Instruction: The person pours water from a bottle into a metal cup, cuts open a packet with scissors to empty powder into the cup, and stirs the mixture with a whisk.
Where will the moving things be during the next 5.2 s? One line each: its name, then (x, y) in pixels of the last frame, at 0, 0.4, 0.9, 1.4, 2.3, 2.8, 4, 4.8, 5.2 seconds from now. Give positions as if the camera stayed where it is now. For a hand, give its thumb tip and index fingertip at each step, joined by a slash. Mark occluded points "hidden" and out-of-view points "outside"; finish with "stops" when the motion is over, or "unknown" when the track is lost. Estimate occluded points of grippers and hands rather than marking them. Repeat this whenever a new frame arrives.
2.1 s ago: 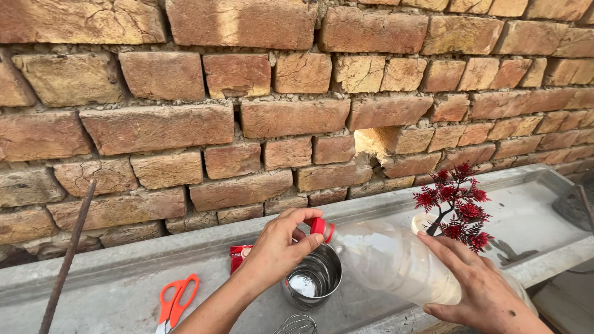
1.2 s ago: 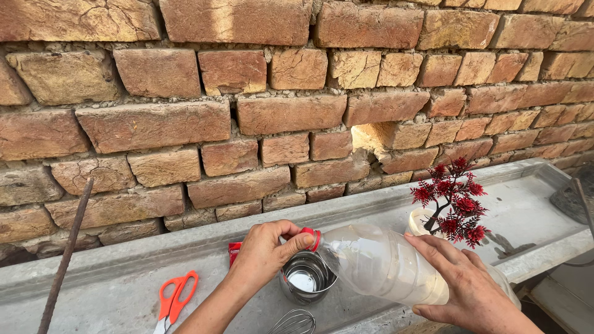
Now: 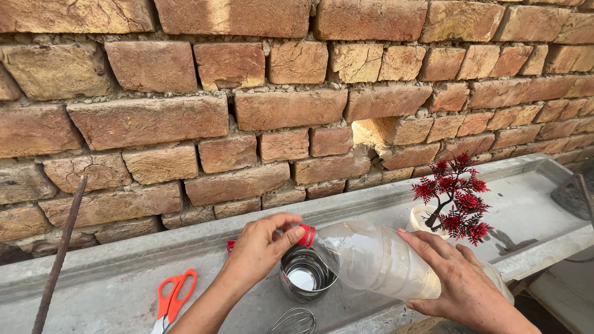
clear plastic bottle: (404, 265) (404, 266) (403, 267) (406, 270) (422, 277) (510, 242) (469, 191) (467, 181) (467, 181)
red bottle cap: (303, 235) (304, 236) (302, 239) (304, 243) (325, 246) (468, 149) (448, 117) stops
left hand: (303, 233)/(299, 222) (303, 233)/(299, 223) (306, 239)/(303, 227) (307, 244)/(305, 240) (323, 254)/(324, 237) (367, 246)/(358, 212) (372, 252)/(361, 221) (378, 262)/(367, 234) (368, 258)/(360, 234)
right hand: (412, 308)/(399, 229) (411, 309)/(397, 229) (412, 310)/(397, 230) (412, 314)/(397, 233) (436, 322)/(418, 242) (517, 284)/(550, 211) (460, 198)/(490, 164) (478, 193)/(508, 170) (518, 178)/(548, 139)

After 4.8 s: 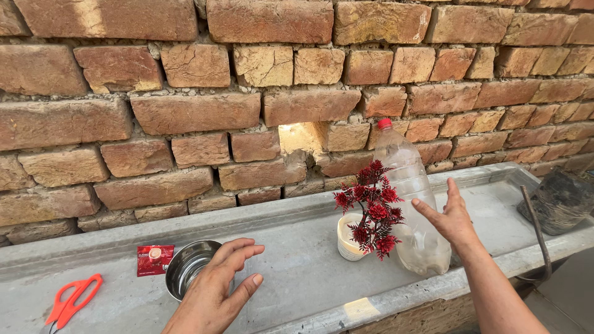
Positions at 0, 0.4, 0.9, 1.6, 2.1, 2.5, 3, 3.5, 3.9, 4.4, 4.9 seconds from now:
orange-handled scissors: (63, 314) (63, 314) (63, 314) (63, 314) (63, 314) (76, 312) (80, 309) (84, 302) (86, 299) (101, 286) (127, 266)
left hand: (264, 278)/(264, 247) (250, 273)/(253, 246) (190, 275)/(189, 250) (133, 279)/(144, 256) (93, 285)/(101, 271) (95, 322)/(69, 310) (98, 322)/(68, 312) (98, 313)/(68, 309) (95, 310)/(70, 303) (111, 305)/(98, 277) (108, 290)/(93, 277)
right hand: (414, 205)/(452, 181) (421, 191)/(449, 149) (261, 274)/(268, 225) (222, 312)/(238, 243) (153, 315)/(150, 279) (135, 330)/(135, 302) (178, 311)/(188, 255) (183, 309)/(190, 250) (182, 311)/(188, 251) (135, 298)/(147, 246) (190, 251)/(191, 235)

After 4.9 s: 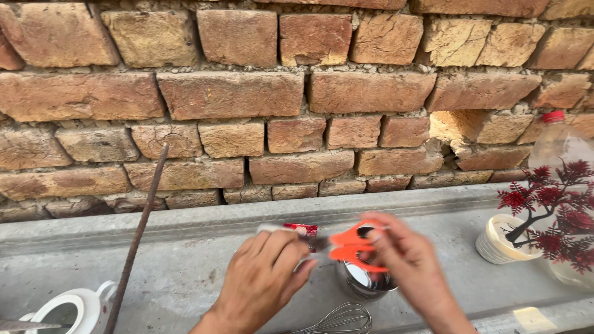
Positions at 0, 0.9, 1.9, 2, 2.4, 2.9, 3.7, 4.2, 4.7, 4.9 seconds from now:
orange-handled scissors: (336, 246) (475, 200) (522, 206) (521, 208) (504, 206) (484, 207) (376, 236) (332, 254) (315, 280) (331, 267)
metal whisk: (332, 323) (309, 306) (350, 200) (343, 208) (328, 230) (325, 237) (332, 239) stops
left hand: (313, 266)/(302, 252) (287, 310)/(285, 301) (346, 204)/(339, 197) (336, 215)/(328, 210) (330, 226)/(324, 224) (327, 232)/(321, 230) (332, 222)/(339, 220) (292, 219)/(304, 220) (300, 230)/(312, 230) (289, 226)/(296, 221)
right hand: (376, 235)/(365, 218) (533, 212)/(521, 194) (580, 224)/(567, 206) (581, 226)/(569, 208) (561, 223)/(550, 205) (538, 222)/(526, 205) (420, 241)/(408, 223) (376, 259)/(346, 255) (335, 315)/(314, 296) (346, 306)/(331, 279)

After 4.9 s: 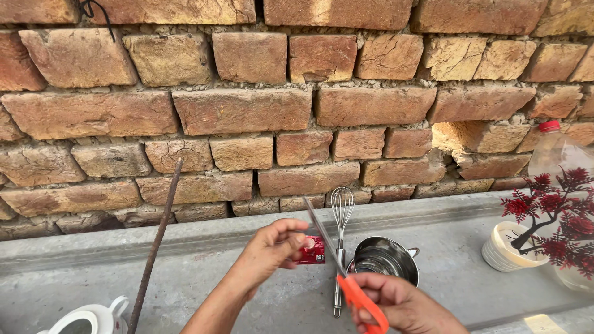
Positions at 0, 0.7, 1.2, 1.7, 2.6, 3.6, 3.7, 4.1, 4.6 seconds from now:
orange-handled scissors: (343, 276) (381, 259) (356, 267) (333, 281) (324, 281) (323, 284) (323, 285) (324, 283) (319, 286)
red Nescafe packet: (309, 250) (308, 247) (265, 229) (244, 234) (262, 248) (264, 253) (264, 253) (262, 254) (263, 262)
left hand: (300, 237)/(306, 231) (299, 246)/(294, 250) (250, 229)/(255, 228) (225, 232)/(233, 228) (241, 248)/(249, 244) (243, 253)/(251, 250) (243, 254)/(251, 251) (244, 251)/(252, 251) (247, 254)/(257, 258)
right hand: (359, 315)/(343, 288) (388, 299)/(377, 264) (366, 306)/(357, 278) (340, 321)/(344, 289) (335, 325)/(331, 300) (326, 325)/(335, 294) (329, 326)/(335, 296) (327, 326)/(338, 297) (324, 328)/(338, 301)

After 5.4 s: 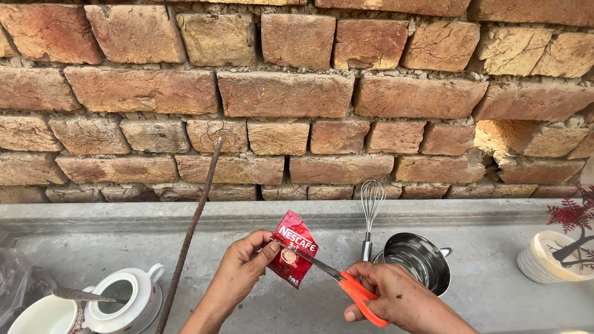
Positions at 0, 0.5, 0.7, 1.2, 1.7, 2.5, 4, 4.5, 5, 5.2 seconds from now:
orange-handled scissors: (342, 277) (336, 272) (333, 270) (329, 267) (311, 257) (315, 289) stops
red Nescafe packet: (292, 252) (292, 255) (293, 262) (287, 269) (268, 271) (293, 261) (326, 251) (329, 253) (334, 240) (333, 243)
red packet top strip: hidden hidden hidden (296, 237) (314, 276) stops
left hand: (277, 242)/(284, 250) (278, 246)/(284, 251) (281, 251)/(288, 249) (276, 252)/(283, 253) (259, 252)/(261, 256) (281, 245)/(289, 250) (336, 273)/(327, 228) (314, 248)/(323, 221) (325, 258)/(311, 248) (319, 257)/(313, 248)
right hand: (344, 317)/(349, 286) (337, 313)/(343, 287) (335, 314)/(341, 282) (331, 309)/(342, 280) (327, 284)/(325, 249) (320, 250)/(302, 248) (332, 266)/(323, 257) (336, 265)/(327, 255) (341, 252)/(336, 248) (338, 256)/(332, 251)

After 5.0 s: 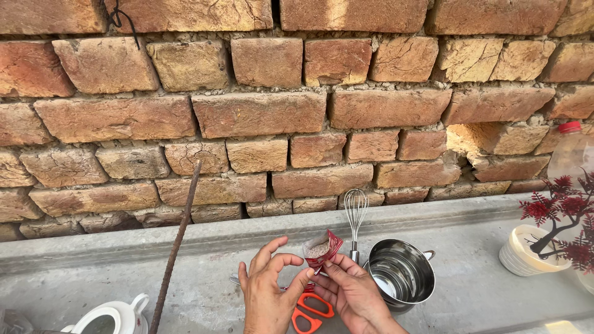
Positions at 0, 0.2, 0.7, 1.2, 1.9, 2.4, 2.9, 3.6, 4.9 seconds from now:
red Nescafe packet: (321, 251) (321, 254) (310, 261) (304, 258) (294, 276) (287, 292) (301, 261) (301, 259) (317, 241)
left hand: (313, 271)/(299, 262) (307, 270)/(301, 262) (293, 267)/(289, 264) (288, 264)/(283, 263) (280, 258)/(278, 258) (290, 260)/(291, 267) (276, 252)/(286, 251) (280, 252)/(283, 259) (292, 259)/(286, 230)
right hand: (330, 263)/(324, 260) (327, 267)/(321, 263) (325, 287)/(319, 248) (323, 298)/(341, 229) (334, 292)/(322, 237) (305, 282)/(287, 281) (322, 267)/(314, 265) (323, 266)/(315, 265) (336, 255)/(334, 252)

